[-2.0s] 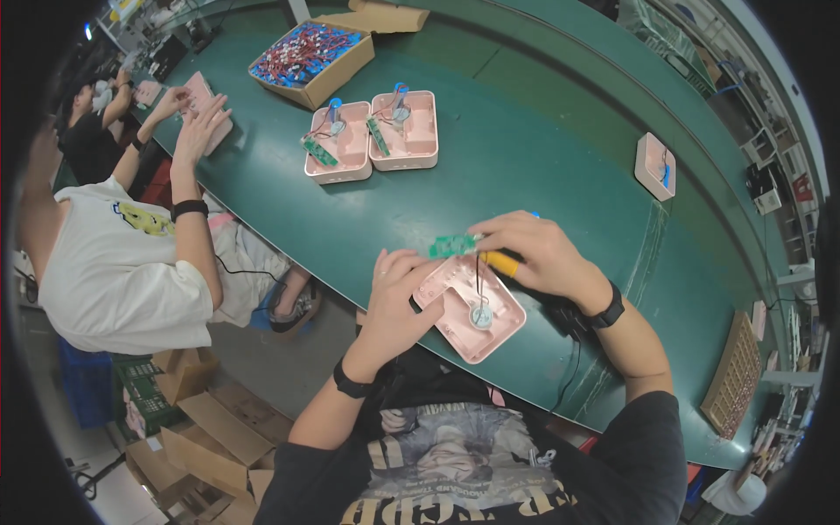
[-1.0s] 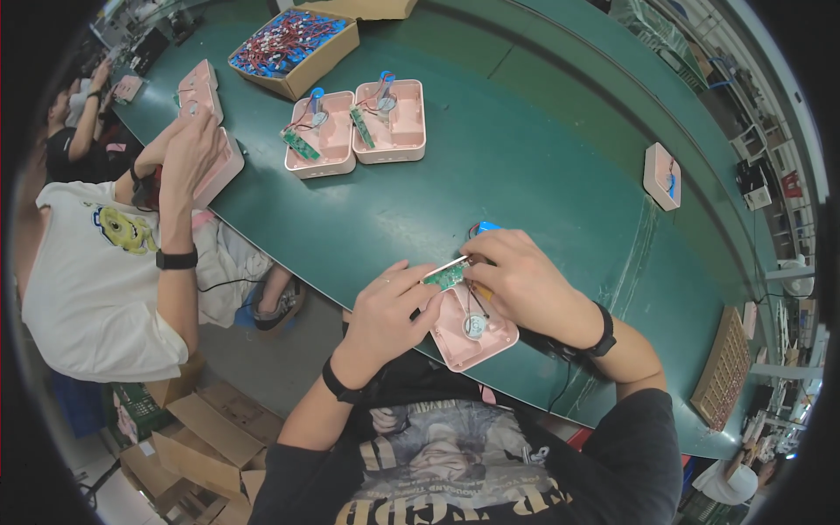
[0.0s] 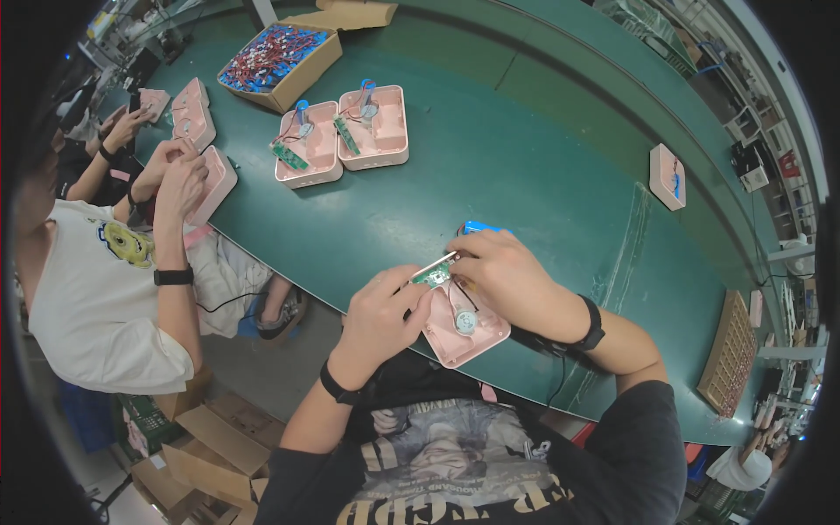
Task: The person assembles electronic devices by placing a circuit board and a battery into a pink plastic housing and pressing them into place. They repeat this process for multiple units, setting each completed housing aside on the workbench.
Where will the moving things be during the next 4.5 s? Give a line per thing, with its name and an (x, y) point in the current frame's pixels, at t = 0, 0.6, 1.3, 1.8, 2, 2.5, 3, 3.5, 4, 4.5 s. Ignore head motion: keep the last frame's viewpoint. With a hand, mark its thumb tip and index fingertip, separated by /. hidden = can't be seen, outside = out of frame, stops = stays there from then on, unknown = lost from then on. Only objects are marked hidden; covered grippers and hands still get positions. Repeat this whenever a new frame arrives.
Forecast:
pink plastic housing: (459, 312) (453, 313) (445, 299) (443, 295) (443, 294) (437, 290) (458, 199) (545, 108) stops
pink plastic housing: (373, 127) (373, 127) (373, 127) (373, 127) (373, 127) (373, 127) (364, 125) (400, 189) (417, 249) (403, 235)
green circuit board: (433, 276) (429, 279) (419, 268) (419, 265) (419, 263) (417, 259) (444, 174) hidden hidden hidden
green circuit board: (346, 135) (346, 135) (346, 135) (346, 135) (346, 135) (346, 135) (357, 161) (367, 186) (383, 193) (402, 202)
blue battery: (478, 230) (478, 230) (465, 268) (465, 285) (462, 282) (456, 276) (478, 195) (562, 112) stops
blue battery: (366, 89) (366, 89) (366, 89) (366, 89) (366, 89) (366, 89) (388, 123) (407, 153) (440, 261) (412, 257)
left hand: (425, 295)/(424, 287) (423, 293)/(417, 289) (414, 285)/(407, 285) unknown
right hand: (464, 282)/(457, 268) (494, 236)/(481, 215) (467, 285)/(461, 257) (463, 282)/(457, 261) (464, 279)/(457, 255) (482, 329)/(480, 315) (490, 237)/(497, 232) (554, 133)/(560, 127) (508, 163)/(500, 138) (435, 239)/(417, 220)

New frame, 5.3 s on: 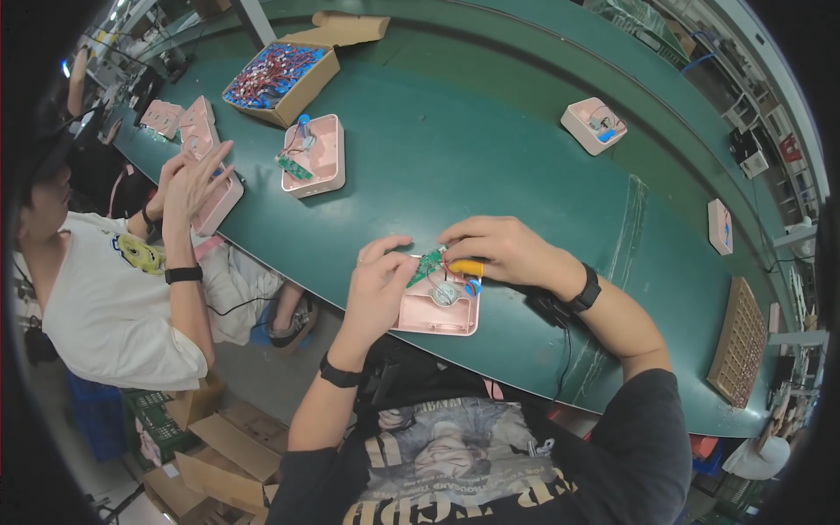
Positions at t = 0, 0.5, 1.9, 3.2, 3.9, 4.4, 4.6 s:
pink plastic housing: (437, 295) (447, 303) (413, 281) (434, 313) (438, 313) (434, 298) (433, 298)
green circuit board: (425, 268) (430, 248) (407, 252) (397, 276) (399, 271) (391, 264) (392, 262)
blue battery: (472, 287) (490, 292) (465, 295) (475, 295) (461, 279) (448, 264) (446, 261)
left hand: (412, 266)/(412, 263) (418, 310)/(398, 262) (482, 304)/(464, 304) (414, 297)/(407, 269) (414, 295)/(410, 287) (404, 290)/(401, 283) (401, 287)/(398, 281)
right hand: (456, 272)/(451, 257) (467, 262)/(468, 251) (447, 263)/(452, 255) (448, 284)/(444, 273) (444, 281)/(439, 270) (472, 283)/(460, 264) (465, 277)/(455, 256)

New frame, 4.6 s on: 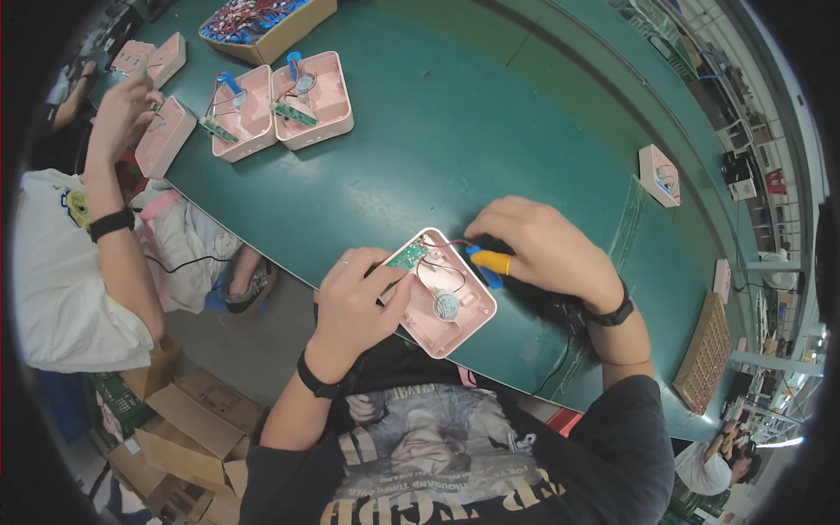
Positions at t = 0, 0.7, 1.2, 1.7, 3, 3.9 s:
pink plastic housing: (438, 293) (412, 259) (401, 254) (411, 266) (422, 270) (419, 260)
green circuit board: (407, 257) (379, 227) (367, 221) (378, 231) (393, 235) (393, 224)
blue battery: (486, 269) (416, 193) (416, 193) (416, 193) (444, 250) (446, 250)
left hand: (402, 278)/(400, 272) (365, 252)/(365, 248) (351, 246)/(354, 241) (366, 253)/(366, 245) (390, 251)/(384, 248) (384, 240)/(380, 237)
right hand: (482, 275)/(471, 248) (485, 237)/(472, 234) (439, 262)/(418, 251) (461, 210)/(445, 190) (439, 270)/(423, 234) (467, 301)/(464, 283)

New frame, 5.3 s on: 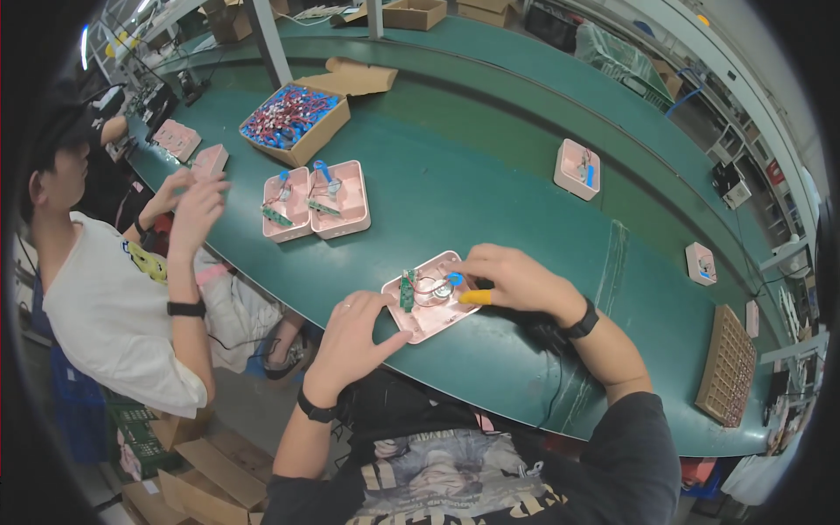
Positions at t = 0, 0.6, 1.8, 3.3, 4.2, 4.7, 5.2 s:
pink plastic housing: (430, 297) (420, 328) (414, 333) (418, 324) (415, 320) (408, 307) (398, 293)
green circuit board: (407, 291) (409, 294) (393, 312) (395, 299) (392, 294) (385, 285) (376, 274)
blue battery: (453, 281) (465, 260) hidden (461, 263) (461, 263) (429, 267) (421, 265)
left hand: (398, 331)/(388, 300) (400, 298)/(400, 297) (407, 328)/(406, 298) (399, 316)/(398, 309) (398, 313)/(396, 308) (387, 305)/(385, 301) (373, 296)/(371, 294)
right hand: (465, 300)/(450, 271) (467, 265)/(455, 254) (434, 312)/(425, 300) (424, 306)/(421, 298) (428, 302)/(422, 292) (439, 274)/(431, 260) (418, 269)/(409, 260)

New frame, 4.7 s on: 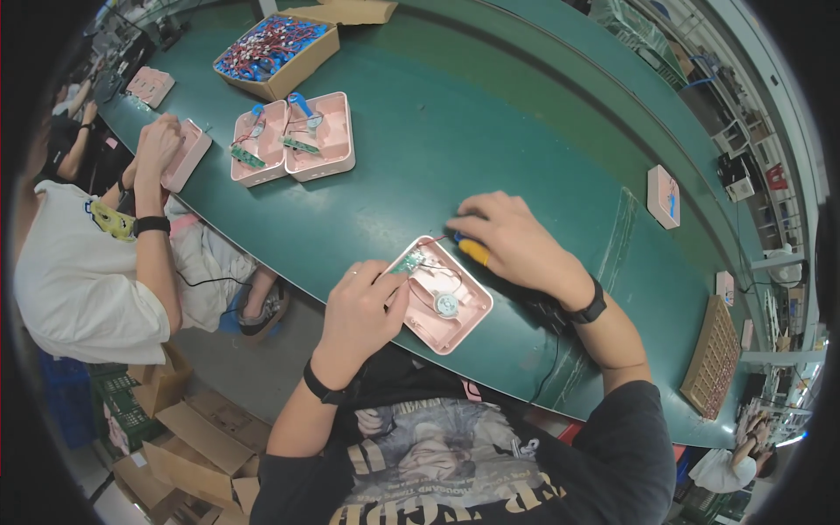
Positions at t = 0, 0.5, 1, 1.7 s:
pink plastic housing: (438, 295) (422, 274) (408, 266) (413, 322)
green circuit board: (407, 265) (392, 248) (380, 237) (413, 283)
left hand: (405, 285)/(402, 279) (385, 272)/(383, 269) (370, 261)/(369, 255) (396, 294)/(403, 285)
right hand: (470, 248)/(460, 230) (449, 245)/(435, 231) (441, 274)/(428, 268) (445, 262)/(414, 244)

